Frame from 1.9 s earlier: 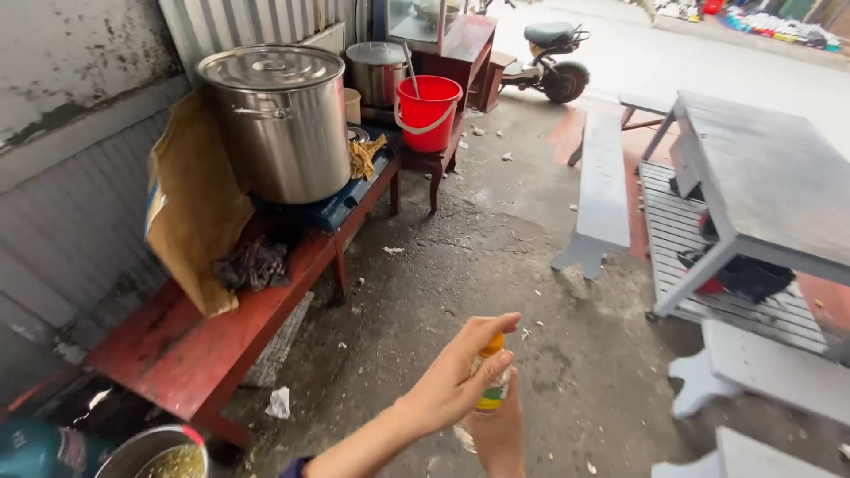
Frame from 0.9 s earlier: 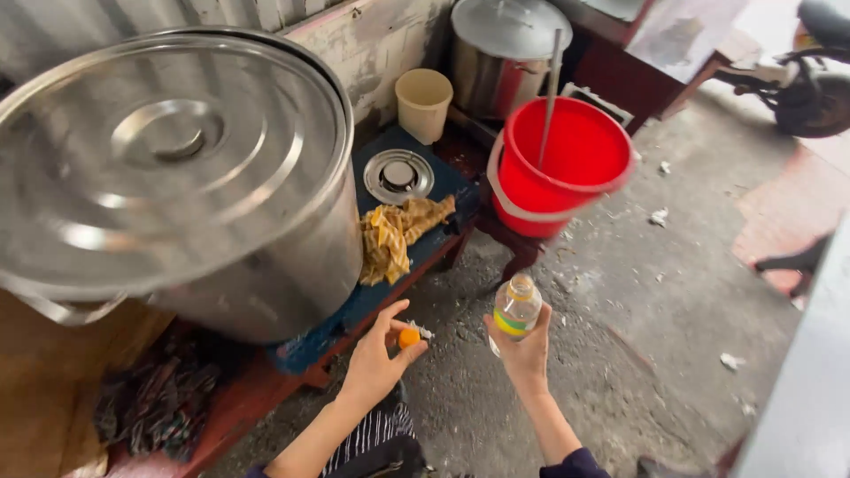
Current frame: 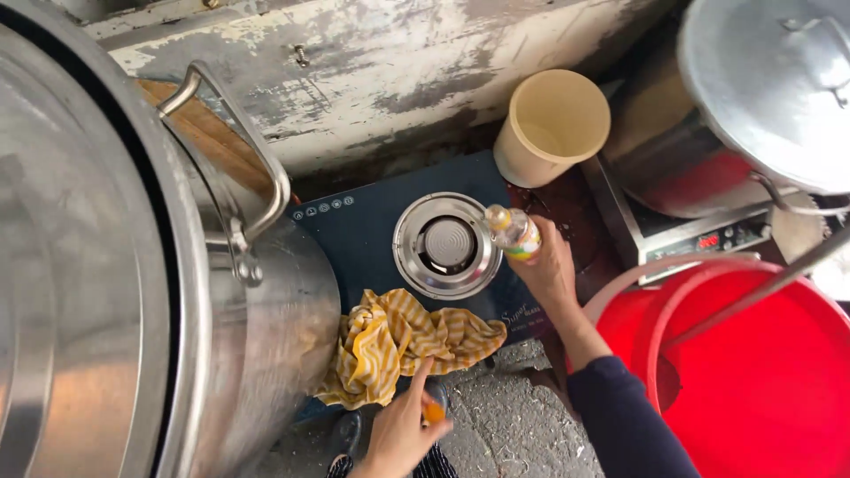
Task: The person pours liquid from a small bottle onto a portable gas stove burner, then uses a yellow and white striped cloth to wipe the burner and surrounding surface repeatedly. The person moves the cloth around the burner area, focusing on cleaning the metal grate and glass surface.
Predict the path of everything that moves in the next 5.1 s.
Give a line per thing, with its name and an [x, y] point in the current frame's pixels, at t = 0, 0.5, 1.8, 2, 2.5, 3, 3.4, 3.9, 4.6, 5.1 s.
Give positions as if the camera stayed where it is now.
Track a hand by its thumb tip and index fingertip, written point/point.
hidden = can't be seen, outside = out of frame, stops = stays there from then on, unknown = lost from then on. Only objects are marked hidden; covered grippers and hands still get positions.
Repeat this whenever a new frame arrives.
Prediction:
small clear plastic bottle with yellow-green label: [515, 235] [501, 207] [515, 207] [536, 232] outside outside outside hidden hidden hidden
orange bottle cap: [433, 413] [432, 463] [435, 431] [443, 367] outside outside hidden hidden hidden hidden
left hand: [451, 422]/[429, 357] [440, 461]/[417, 416] [449, 425]/[429, 392] [461, 376]/[451, 347] outside outside unknown
right hand: [508, 254]/[527, 224] [498, 226]/[513, 193] [511, 232]/[529, 196] [509, 255]/[549, 225] [374, 430]/[368, 373] outside unknown

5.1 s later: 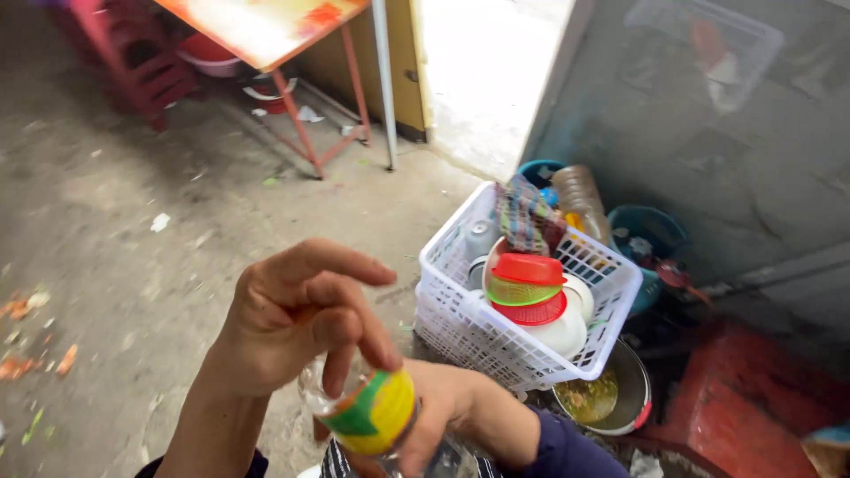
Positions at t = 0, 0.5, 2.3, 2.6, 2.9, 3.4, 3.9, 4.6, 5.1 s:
small clear plastic bottle with yellow-green label: [369, 412] [408, 203] hidden hidden hidden hidden hidden hidden hidden
orange bottle cap: [308, 316] [403, 33] hidden hidden hidden hidden hidden hidden hidden
left hand: [359, 317]/[390, 280] [422, 31]/[456, 69] unknown
right hand: [415, 471]/[344, 446] [377, 210]/[393, 196] outside outside outside outside outside outside outside

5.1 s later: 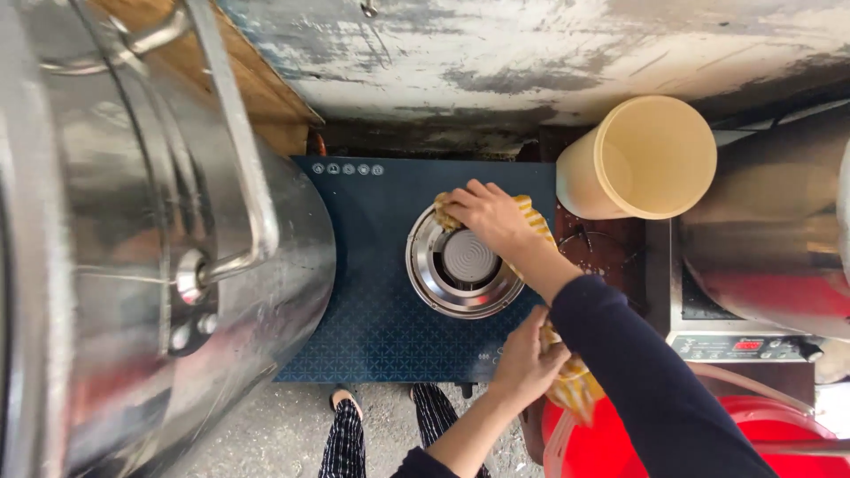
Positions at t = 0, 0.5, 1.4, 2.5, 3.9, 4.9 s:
yellow and white striped cloth: [558, 348] [532, 350] [525, 321] [510, 368] [423, 348] [422, 319]
left hand: [569, 346]/[567, 322] [539, 398]/[539, 383] [532, 363]/[528, 348] [505, 421]/[507, 407] [406, 378]/[405, 366] [408, 341]/[403, 332]
right hand: [462, 214]/[446, 206] [510, 244]/[503, 224] [497, 218]/[486, 210] [517, 283]/[514, 270] [426, 243]/[419, 238] [445, 221]/[442, 209]

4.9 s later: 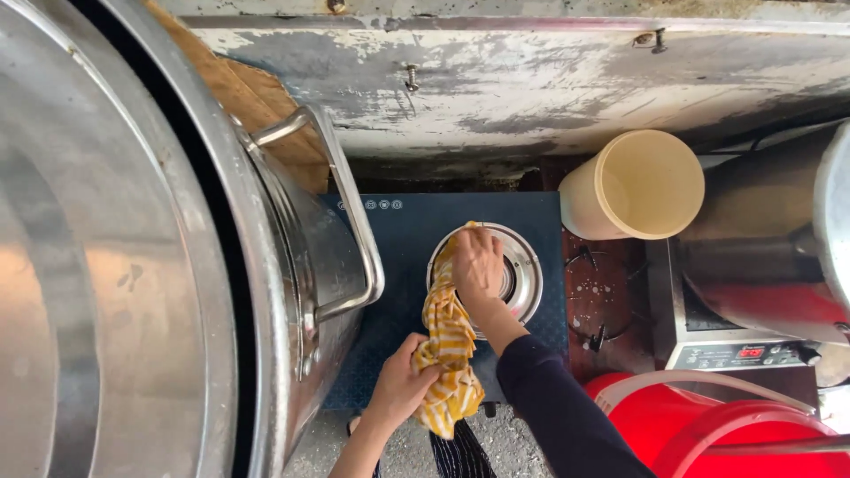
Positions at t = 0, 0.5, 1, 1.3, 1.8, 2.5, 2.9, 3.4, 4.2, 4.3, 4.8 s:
yellow and white striped cloth: [448, 343] [437, 360] [443, 343] [428, 371] [432, 357] [444, 424] [432, 412] [426, 401] [533, 395] [536, 382] [529, 388]
left hand: [440, 365]/[433, 357] [423, 388]/[419, 379] [434, 364]/[428, 355] [419, 394]/[414, 386] [426, 373]/[421, 361] [429, 449]/[432, 436] [426, 432]/[423, 416] [417, 418]/[415, 403] [520, 433]/[514, 424] [530, 415]/[523, 406] [522, 445]/[515, 433]
right hand: [464, 249]/[460, 237] [447, 276]/[436, 263] [475, 250]/[471, 238] [435, 286]/[426, 277] [447, 246]/[448, 239] [445, 313]/[435, 300] [438, 310]/[437, 296] [430, 292]/[434, 282] [529, 283]/[519, 276] [517, 264]/[510, 257] [531, 299]/[519, 289]

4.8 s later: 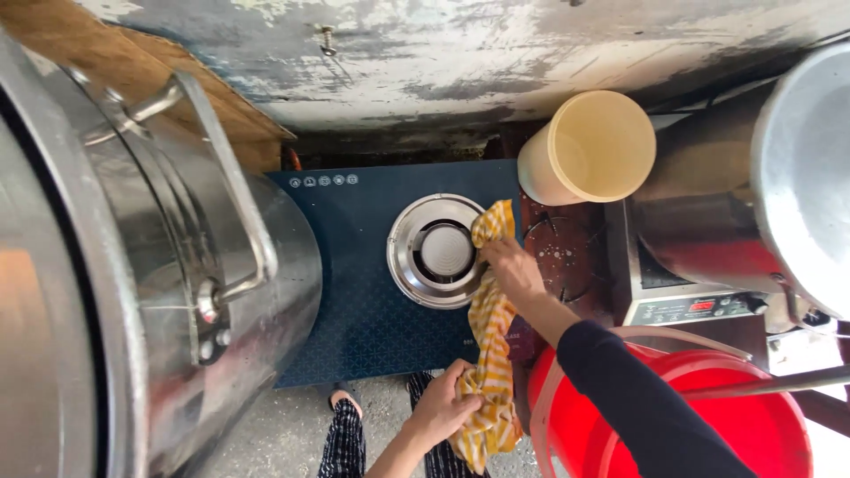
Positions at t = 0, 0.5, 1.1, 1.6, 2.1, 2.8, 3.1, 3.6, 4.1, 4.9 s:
yellow and white striped cloth: [491, 345] [490, 342] [490, 332] [493, 351] [493, 342] [492, 351] [494, 366] [482, 362] [479, 353] [427, 410]
left hand: [483, 397]/[477, 387] [484, 387]/[481, 375] [483, 365]/[479, 354] [485, 391]/[483, 379] [489, 380]/[486, 371] [480, 388]/[477, 377] [482, 416]/[483, 398] [470, 402]/[473, 387] [461, 392]/[459, 377] [410, 462]/[409, 449]
right hand: [494, 261]/[483, 251] [484, 237]/[479, 239] [475, 214]/[476, 219] [478, 240]/[476, 239] [479, 224]/[477, 226] [484, 235]/[480, 241] [492, 263]/[486, 265] [485, 247]/[485, 257] [479, 214]/[483, 222] [441, 293]/[434, 292]

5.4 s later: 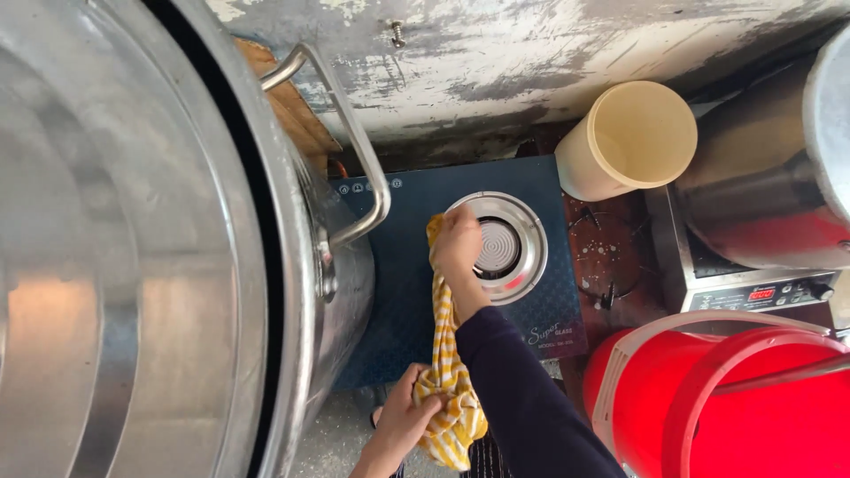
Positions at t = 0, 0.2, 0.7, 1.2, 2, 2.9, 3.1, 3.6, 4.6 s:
yellow and white striped cloth: [448, 365] [452, 360] [452, 375] [464, 345] [473, 344] [457, 413] [466, 394] [477, 379] [474, 341]
left hand: [439, 396]/[436, 381] [446, 377]/[440, 366] [444, 399]/[439, 392] [455, 370]/[451, 360] [466, 367]/[462, 355] [458, 426]/[458, 413] [458, 428]/[455, 412] [466, 408]/[462, 398] [463, 362]/[456, 359]
right hand: [451, 217]/[447, 220] [473, 211]/[469, 202] [442, 232]/[439, 231] [479, 209]/[479, 211] [480, 207]/[473, 211] [448, 250]/[444, 249] [455, 279]/[451, 268] [465, 257]/[462, 255] [481, 223]/[472, 219]

